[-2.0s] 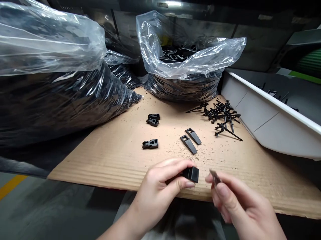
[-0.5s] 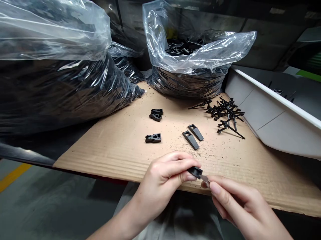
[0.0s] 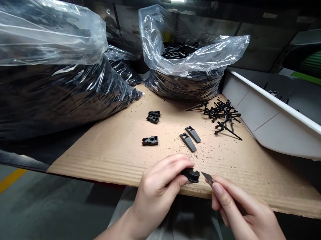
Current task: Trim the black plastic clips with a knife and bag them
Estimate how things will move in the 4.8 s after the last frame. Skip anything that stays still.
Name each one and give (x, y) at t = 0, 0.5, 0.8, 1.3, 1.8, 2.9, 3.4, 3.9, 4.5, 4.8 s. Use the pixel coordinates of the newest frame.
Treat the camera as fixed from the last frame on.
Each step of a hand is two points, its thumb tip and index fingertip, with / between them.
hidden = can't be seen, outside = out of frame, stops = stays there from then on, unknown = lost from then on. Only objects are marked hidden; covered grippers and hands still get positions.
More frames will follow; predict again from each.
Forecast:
utility knife: (206, 185) (208, 184) (212, 192) (203, 181) (202, 177) hidden hidden (198, 178) (197, 178) (210, 184)
black plastic clip: (190, 175) (193, 180) (193, 184) (189, 165) (188, 165) hidden hidden hidden hidden hidden
black plastic clip: (150, 141) (150, 141) (150, 141) (150, 141) (150, 141) (150, 141) (151, 143) (185, 165) (184, 169) (185, 172)
left hand: (183, 175)/(197, 167) (183, 177)/(198, 171) (187, 183)/(202, 179) (194, 172)/(193, 159) (192, 172)/(196, 172) unknown

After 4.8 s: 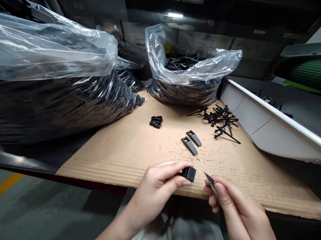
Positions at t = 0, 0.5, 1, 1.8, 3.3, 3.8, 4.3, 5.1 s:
utility knife: (212, 184) (199, 177) (213, 190) (199, 173) (203, 181) (211, 200) (206, 192) (216, 221)
black plastic clip: (188, 174) (189, 176) (188, 170) (186, 170) (193, 183) (193, 185) (194, 194) (196, 198)
left hand: (187, 178)/(196, 170) (186, 177)/(197, 171) (188, 174)/(197, 165) (189, 173)/(195, 167) (183, 180)/(198, 174) (185, 183)/(198, 178) (192, 192)/(202, 185) (192, 194)/(203, 188)
right hand: (216, 187)/(206, 183) (203, 182)/(205, 202) (209, 185)/(208, 210) (204, 185)/(198, 175) (203, 188)/(211, 212) (209, 202)/(201, 209) (204, 190)/(202, 213) (212, 213)/(203, 227)

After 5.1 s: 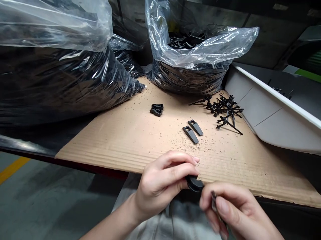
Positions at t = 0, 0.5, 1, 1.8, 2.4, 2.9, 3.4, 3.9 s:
utility knife: (216, 205) hidden hidden (231, 195) hidden hidden (225, 195) (233, 198)
black plastic clip: (195, 184) (197, 186) (199, 183) (200, 179) (198, 187) (195, 188) (199, 190) (198, 195)
left hand: (192, 181)/(204, 175) (190, 178)/(204, 178) (190, 178)/(202, 175) (189, 175)/(203, 171) (190, 180)/(206, 180) (192, 186)/(204, 184) (194, 185)/(206, 185) (193, 188)/(209, 189)

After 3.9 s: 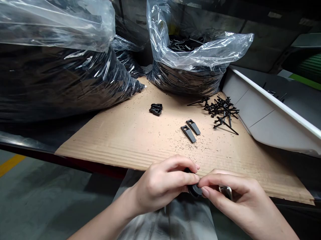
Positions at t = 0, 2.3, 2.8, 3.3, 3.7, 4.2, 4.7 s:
utility knife: (226, 192) hidden hidden (202, 169) (197, 168) (218, 156) (199, 167)
black plastic clip: (155, 112) hidden (154, 117) (185, 160) (187, 162) (187, 166) (189, 166)
left hand: (189, 183)/(204, 184) (154, 110)/(153, 114) (156, 117)/(156, 114) (183, 164)/(194, 157) (182, 164)/(193, 155) (183, 169)/(193, 160) (184, 168)/(197, 160)

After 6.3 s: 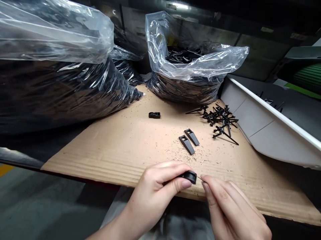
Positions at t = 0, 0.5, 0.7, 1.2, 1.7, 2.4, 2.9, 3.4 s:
utility knife: (202, 180) (198, 189) (200, 188) (203, 186) (203, 188) (224, 216) (221, 204) (218, 193)
black plastic clip: (188, 177) (190, 182) (191, 184) (195, 187) (194, 189) (191, 189) (185, 168) (190, 182)
left hand: (190, 180)/(199, 180) (187, 184)/(201, 184) (187, 186)/(201, 186) (182, 187)/(199, 185) (184, 188)/(199, 186) (190, 189)/(203, 186) (187, 174)/(187, 171) (191, 189)/(203, 172)
right hand: (206, 191)/(201, 184) (202, 195)/(193, 198) (199, 219)/outside (206, 194)/(201, 204) (202, 194)/(205, 216) (212, 202)/(202, 204) unknown

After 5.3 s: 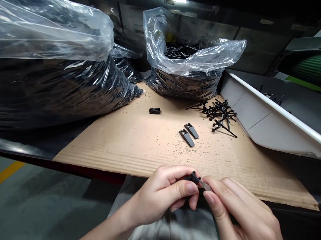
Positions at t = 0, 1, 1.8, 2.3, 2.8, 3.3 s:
utility knife: hidden (217, 184) (208, 182) (224, 191) (227, 184) (237, 195)
black plastic clip: (193, 179) (196, 174) (198, 178) stops
left hand: (199, 183)/(201, 194) (192, 177)/(204, 167) (195, 182)/(209, 177) (197, 184)/(213, 180) (198, 183)/(212, 184) (199, 181)/(204, 193)

